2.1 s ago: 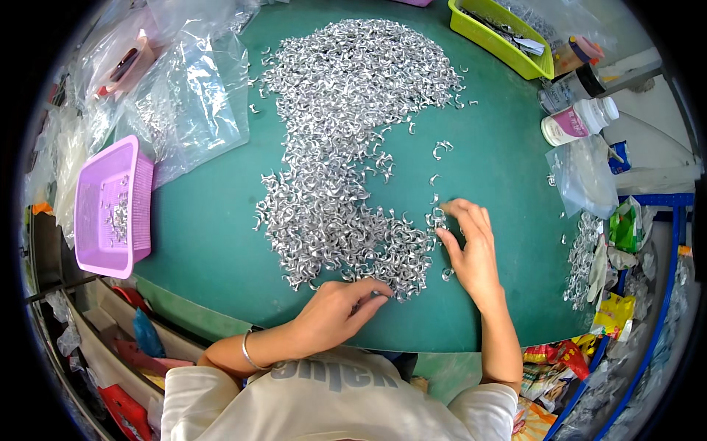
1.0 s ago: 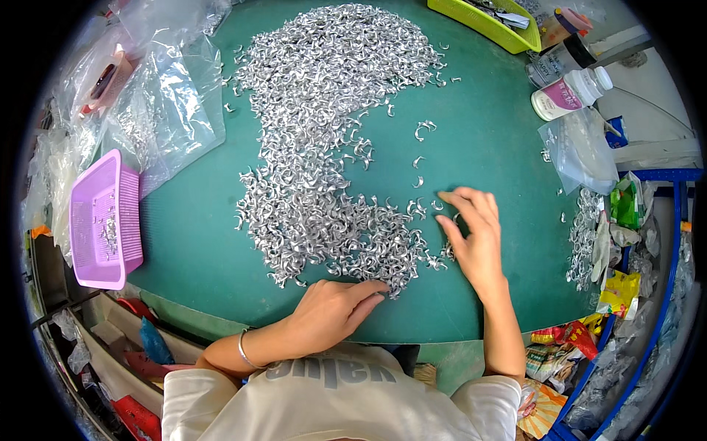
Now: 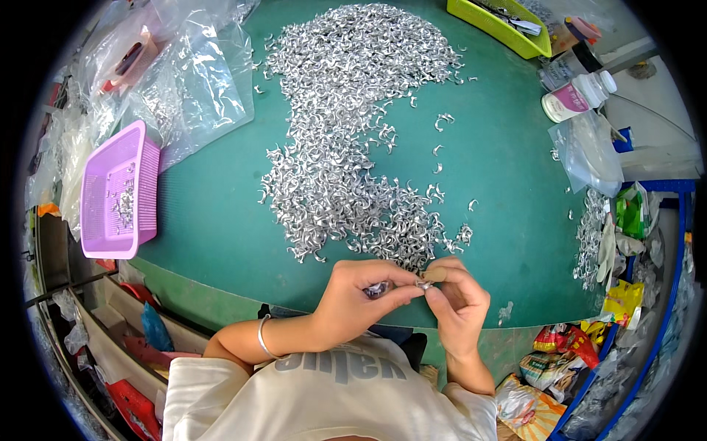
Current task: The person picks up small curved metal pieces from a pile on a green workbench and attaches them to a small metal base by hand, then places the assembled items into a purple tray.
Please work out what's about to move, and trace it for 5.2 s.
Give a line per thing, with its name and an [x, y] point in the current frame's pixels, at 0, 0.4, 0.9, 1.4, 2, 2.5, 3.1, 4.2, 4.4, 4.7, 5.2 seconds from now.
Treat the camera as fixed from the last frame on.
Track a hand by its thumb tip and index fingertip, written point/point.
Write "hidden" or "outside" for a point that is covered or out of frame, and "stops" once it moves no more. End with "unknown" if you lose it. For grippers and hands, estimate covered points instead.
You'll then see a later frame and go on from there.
handful of curved metal pieces: [376, 290] [374, 290] hidden hidden [361, 284] [364, 289] [368, 286] [343, 287] [349, 290] [341, 293] [340, 290]
small curved metal piece: [424, 286] [422, 290] [110, 204] hidden hidden hidden hidden hidden hidden hidden hidden
small curved metal piece: [472, 204] [472, 204] [471, 204] [418, 258] [410, 280] [414, 291] hidden hidden hidden hidden hidden
left hand: [416, 292]/[417, 282] [408, 294]/[411, 284] [109, 206]/[107, 205] [367, 260]/[379, 254] [398, 286]/[404, 273] [401, 296]/[403, 287] [378, 264]/[388, 276] [358, 254]/[376, 261] [365, 260]/[383, 262] [357, 267]/[376, 267] [355, 265]/[373, 265]
right hand: [423, 291]/[427, 275] [420, 294]/[427, 281] [472, 212]/[482, 203] [424, 260]/[429, 250] [410, 287]/[427, 267] [413, 293]/[423, 278] [439, 261]/[449, 238] [485, 239]/[491, 220] [398, 262]/[396, 235] [445, 239]/[441, 225] [490, 250]/[496, 243]

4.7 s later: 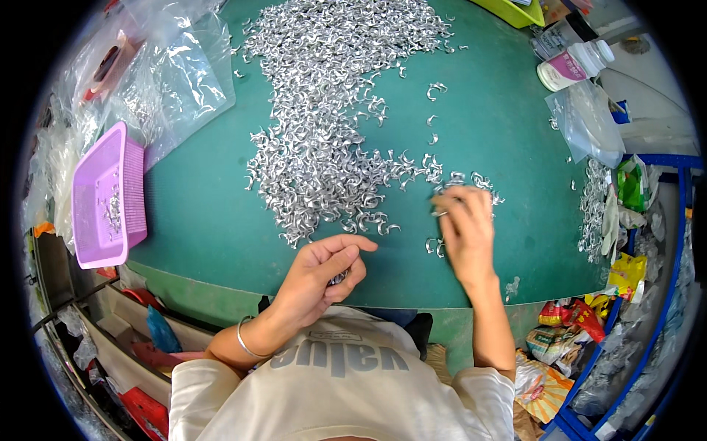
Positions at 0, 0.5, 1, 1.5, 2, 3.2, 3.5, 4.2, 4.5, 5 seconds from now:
handful of curved metal pieces: [338, 278] [337, 275] [342, 278] hidden hidden [349, 268] [350, 273] [354, 274] [351, 276] [355, 288]
small curved metal piece: hidden hidden hidden hidden hidden [399, 263] [400, 270] [400, 276] [397, 278] [395, 284]
left hand: [354, 248]/[373, 248] [351, 247]/[370, 246] [358, 250]/[376, 250] [336, 239]/[354, 238] [325, 237]/[343, 237] [385, 268]/[389, 257] [388, 276]/[393, 261] [390, 274]/[399, 273] [387, 272]/[390, 282] [394, 293]/[385, 286]
right hand: [445, 213]/[440, 199] [493, 223]/[499, 215] [435, 251]/[440, 240] [368, 233]/[358, 199] [438, 206]/[437, 194] [400, 270]/[411, 251] [398, 281]/[409, 264] [394, 284]/[409, 273] [398, 279]/[407, 270] [397, 288]/[399, 275]

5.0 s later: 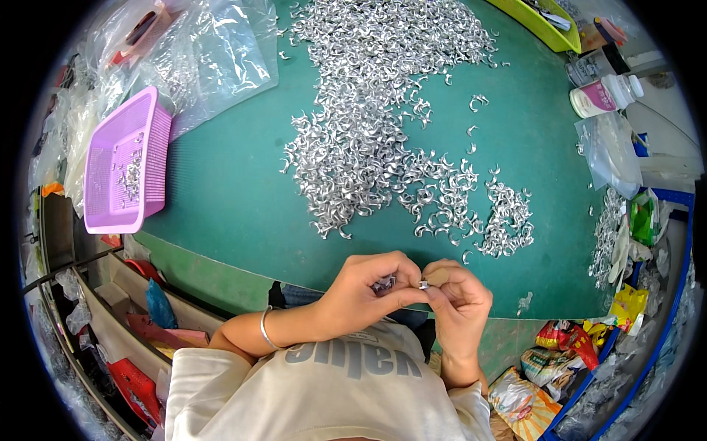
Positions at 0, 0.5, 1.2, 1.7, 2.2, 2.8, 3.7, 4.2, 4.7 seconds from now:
handful of curved metal pieces: [383, 284] [370, 267] [355, 250] [353, 254] [352, 259] [355, 262] [362, 260] stops
small curved metal piece: [419, 232] [420, 229] [399, 246] [127, 175] hidden hidden hidden hidden hidden
small curved metal piece: hidden hidden hidden [423, 221] [402, 259] [409, 270] [396, 265] hidden hidden
small curved metal piece: hidden hidden hidden hidden hidden hidden hidden [431, 231] [423, 261]
left hand: [422, 294]/[413, 286] [387, 239]/[381, 258] [384, 246]/[387, 239] [138, 186]/[133, 178] [393, 269]/[399, 252] [393, 264]/[402, 265] [388, 255]/[392, 265] [370, 231]/[401, 234] [391, 271]/[404, 250]
right hand: [423, 289]/[428, 276] [429, 232]/[443, 219] [411, 254]/[419, 245] [426, 229]/[432, 224] [399, 270]/[410, 256] [401, 278]/[413, 261] [410, 264]/[418, 249] [432, 236]/[434, 222] [420, 266]/[427, 249]

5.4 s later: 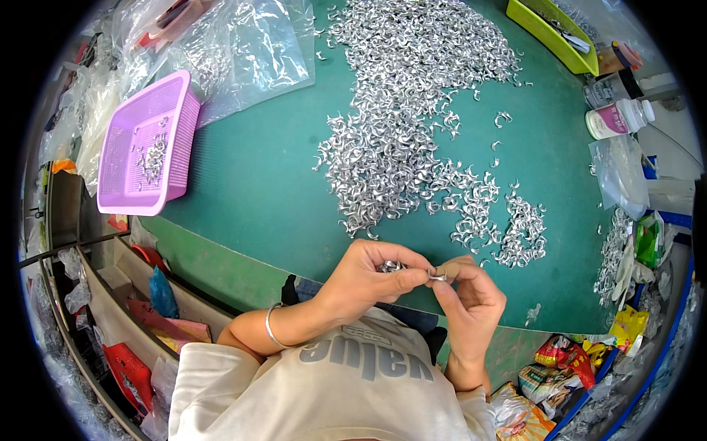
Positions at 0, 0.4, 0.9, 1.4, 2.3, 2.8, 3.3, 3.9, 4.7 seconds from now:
handful of curved metal pieces: [390, 267] [389, 267] [386, 268] [384, 268] [395, 256] [398, 260] [402, 249] [393, 251] [381, 254]
small curved metal piece: hidden hidden hidden [440, 211] [435, 260] [437, 264] [585, 193] hidden hidden
left hand: [422, 272]/[427, 273] [420, 272]/[429, 273] [417, 263]/[430, 268] [399, 245]/[417, 250] [421, 265]/[425, 253] [424, 269]/[430, 257] [426, 251]/[434, 247] [415, 234]/[424, 238] [410, 250]/[421, 255]
right hand: [428, 284]/[440, 272] [429, 283]/[441, 274] [436, 279]/[445, 267] [446, 222]/[450, 210] [433, 267]/[443, 255] [433, 272]/[444, 260] [587, 195]/[586, 193] [560, 197]/[566, 188] [445, 201]/[450, 180]

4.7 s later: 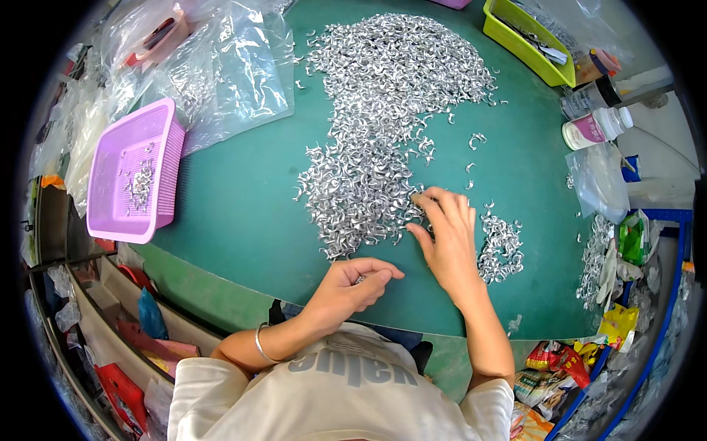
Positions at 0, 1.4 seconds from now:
right hand: [420, 225]/[424, 205] [423, 239]/[425, 236]

